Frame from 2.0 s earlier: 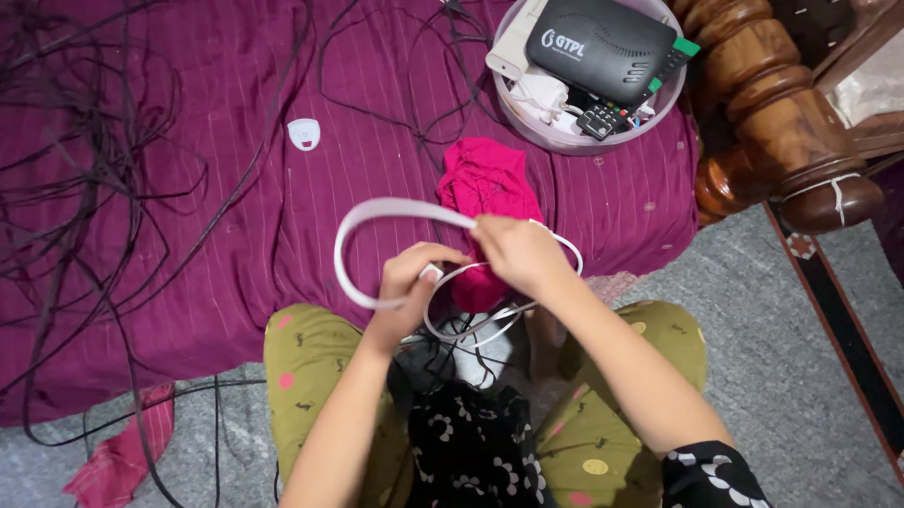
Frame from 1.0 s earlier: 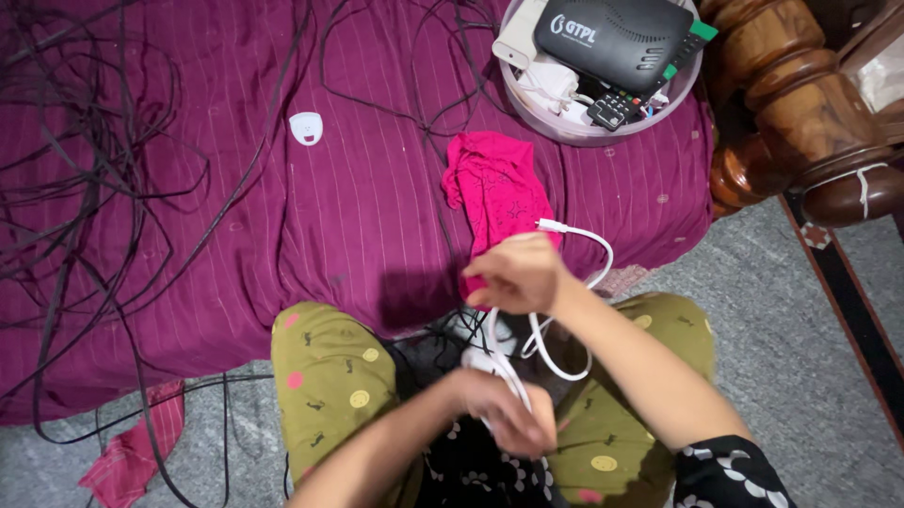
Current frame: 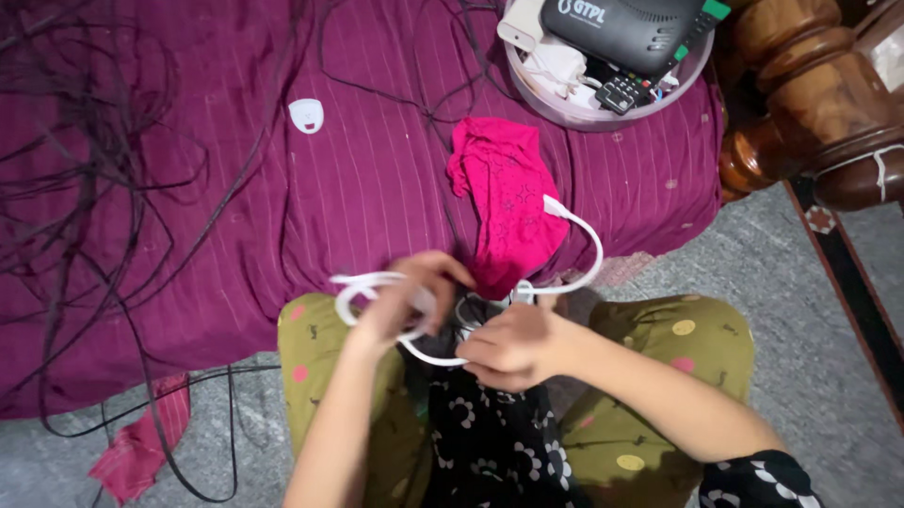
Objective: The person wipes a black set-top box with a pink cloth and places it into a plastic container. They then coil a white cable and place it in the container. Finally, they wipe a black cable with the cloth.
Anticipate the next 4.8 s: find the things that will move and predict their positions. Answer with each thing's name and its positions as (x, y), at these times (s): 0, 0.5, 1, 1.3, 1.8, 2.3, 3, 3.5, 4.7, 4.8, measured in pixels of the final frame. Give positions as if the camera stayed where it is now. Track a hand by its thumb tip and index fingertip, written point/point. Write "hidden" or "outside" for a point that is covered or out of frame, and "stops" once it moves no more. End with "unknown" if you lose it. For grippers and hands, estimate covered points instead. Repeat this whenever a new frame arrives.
white cable: (445, 317) (493, 320) (429, 254) (428, 244) (456, 252) (586, 310) (497, 377) (446, 301) (463, 246) (461, 249)
left hand: (417, 272)/(453, 290) (484, 383)/(477, 412) (276, 226)/(288, 247) (258, 219)/(291, 220) (415, 309)/(404, 328) (492, 448)/(465, 460) (468, 454)/(442, 443) (389, 303)/(392, 324) (405, 223)/(429, 235) (390, 220)/(418, 228)
right hand: (477, 368)/(471, 355) (497, 332)/(494, 304) (475, 296)/(475, 275) (502, 264)/(517, 234) (563, 203)/(571, 183) (754, 162)/(858, 129) (540, 391)/(454, 321) (462, 298)/(447, 283) (492, 223)/(480, 222) (495, 211)/(474, 226)

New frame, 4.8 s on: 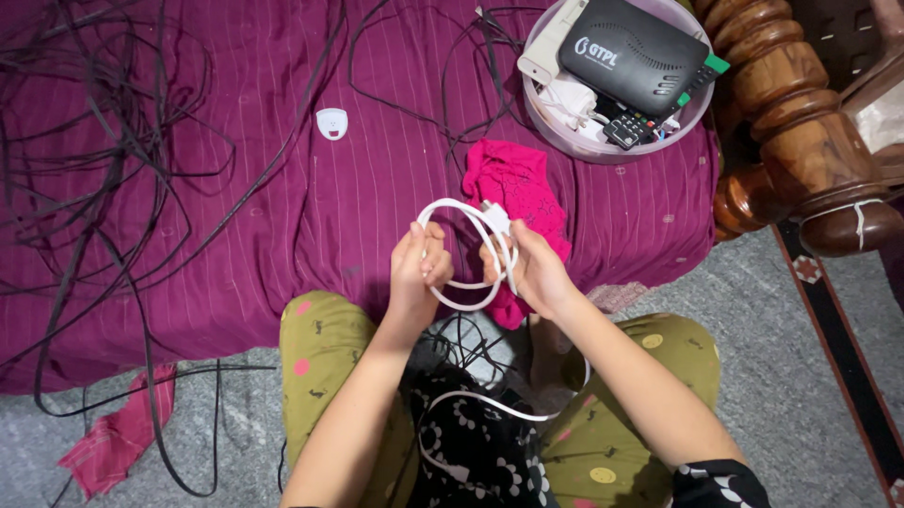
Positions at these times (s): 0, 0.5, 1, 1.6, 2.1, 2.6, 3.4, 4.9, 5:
white cable: (477, 258) (473, 257) (474, 273) (479, 267) (483, 277) (497, 289) (499, 280) (464, 233) (469, 233)
left hand: (412, 225)/(438, 236) (420, 228)/(428, 207) (428, 225)/(448, 233) (435, 226)/(454, 227) (456, 239)/(466, 233) (478, 262)/(483, 253) (459, 237)/(472, 252) (370, 197)/(386, 194) (382, 205)/(384, 187)
right hand: (514, 225)/(492, 238) (523, 220)/(499, 233) (489, 240)/(477, 237) (490, 253)/(495, 219) (492, 265)/(496, 256) (499, 224)/(501, 224) (501, 244)/(517, 212) (559, 199)/(547, 212) (559, 199)/(544, 211)

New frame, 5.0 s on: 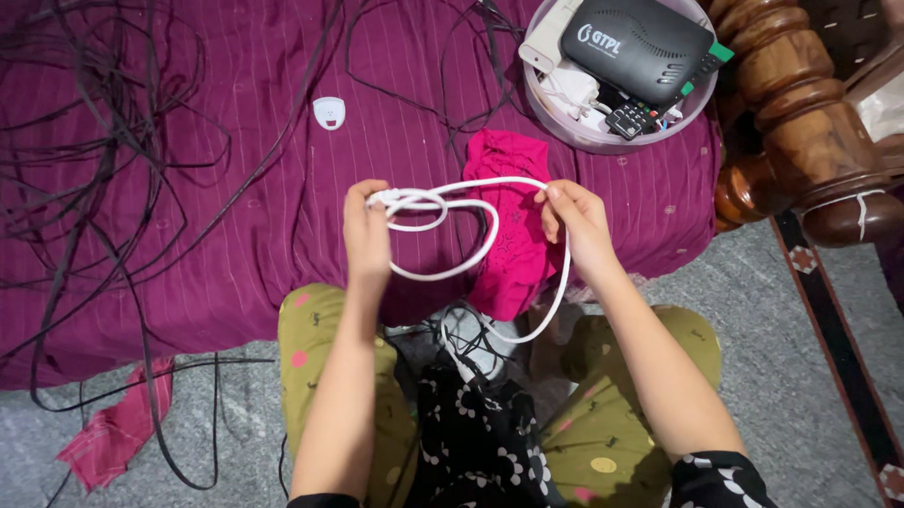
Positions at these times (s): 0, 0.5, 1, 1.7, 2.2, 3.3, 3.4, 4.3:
white cable: (463, 226) (466, 283) (430, 234) (413, 221) (435, 238) (457, 252) (457, 252) (427, 274)
left hand: (373, 198)/(375, 179) (478, 246)/(470, 244) (263, 193)/(281, 200) (205, 246)/(188, 252) (387, 213)/(370, 183) (450, 254)/(440, 233) (459, 266)/(454, 236) (387, 217)/(389, 219)
right hand: (554, 190)/(539, 203) (486, 260)/(469, 248) (515, 239)/(506, 234) (560, 193)/(563, 199) (565, 171)/(544, 174) (510, 228)/(501, 194) (500, 237)/(491, 206) (504, 205)/(470, 197)

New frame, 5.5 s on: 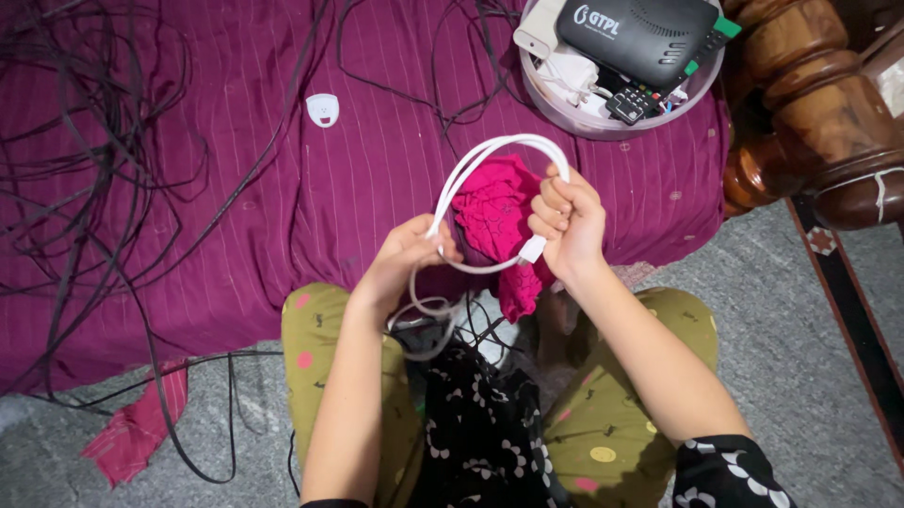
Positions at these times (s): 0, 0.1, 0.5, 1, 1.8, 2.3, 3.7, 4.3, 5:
white cable: (487, 226) (486, 223) (474, 255) (478, 273) (503, 231) (490, 232) (494, 228) (456, 277) (498, 238)
left hand: (439, 234)/(445, 236) (436, 218)/(447, 226) (436, 216)/(450, 228) (472, 234)/(481, 224) (501, 300)/(461, 196) (542, 289)/(439, 231) (454, 258)/(460, 258) (436, 247)/(433, 236) (450, 230)/(446, 231)
right hand: (559, 180)/(553, 174) (562, 178)/(556, 176) (506, 204)/(539, 151) (483, 226)/(484, 217) (539, 181)/(531, 187) (524, 187)/(533, 155) (545, 195)/(537, 213) (484, 286)/(468, 274) (581, 208)/(568, 226)

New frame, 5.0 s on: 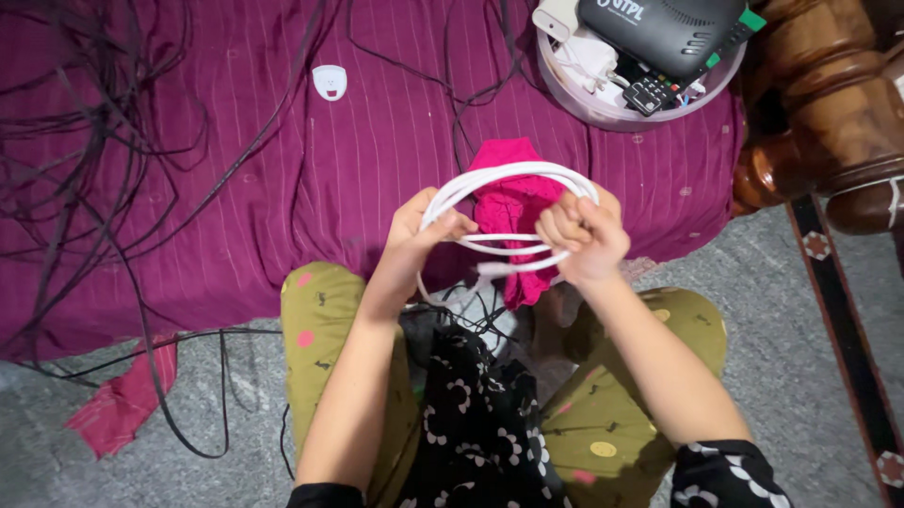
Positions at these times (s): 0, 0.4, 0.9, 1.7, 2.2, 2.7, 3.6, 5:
white cable: (504, 226) (468, 213) (477, 255) (481, 206) (462, 204) (478, 231) (470, 229) (478, 252)
left hand: (455, 216)/(451, 217) (395, 185)/(421, 182) (449, 211)/(472, 207) (405, 207)/(455, 181) (411, 184)/(432, 182) (441, 196)/(458, 206) (442, 198)/(444, 191) (478, 236)/(464, 207)
right hand: (590, 198)/(576, 216) (509, 179)/(532, 138) (488, 201)/(488, 196) (544, 157)/(526, 175) (521, 173)/(502, 178) (516, 179)/(504, 184) (479, 206)/(465, 182) (485, 209)/(482, 183)

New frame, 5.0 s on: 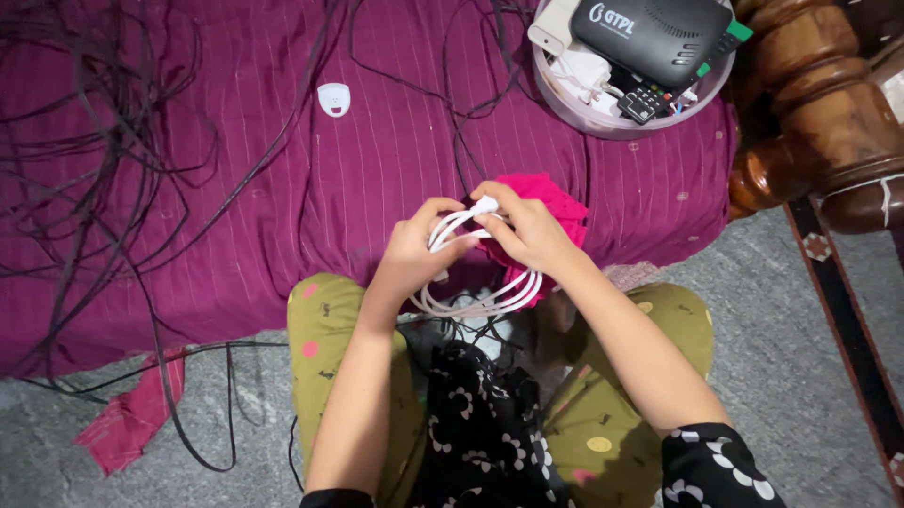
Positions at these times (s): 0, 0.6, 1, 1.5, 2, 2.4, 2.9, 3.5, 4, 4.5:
white cable: (476, 258) (476, 263) (467, 265) (469, 258) (471, 247) (466, 244) (468, 245) (481, 247) (489, 280) (481, 256)
left hand: (475, 243)/(462, 214) (457, 225)/(438, 231) (441, 222)/(436, 227) (443, 220)/(442, 231) (439, 220)/(446, 207) (418, 206)/(426, 197) (424, 209)/(440, 196) (456, 227)/(449, 196) (462, 236)/(454, 228) (440, 215)/(443, 220)
right hand: (483, 216)/(479, 191) (479, 199)/(480, 193) (490, 232)/(468, 198) (484, 233)/(471, 209) (505, 198)/(505, 187) (491, 221)/(498, 181) (456, 249)/(448, 228) (456, 235)/(454, 212) (464, 257)/(459, 212) (489, 193)/(483, 157)

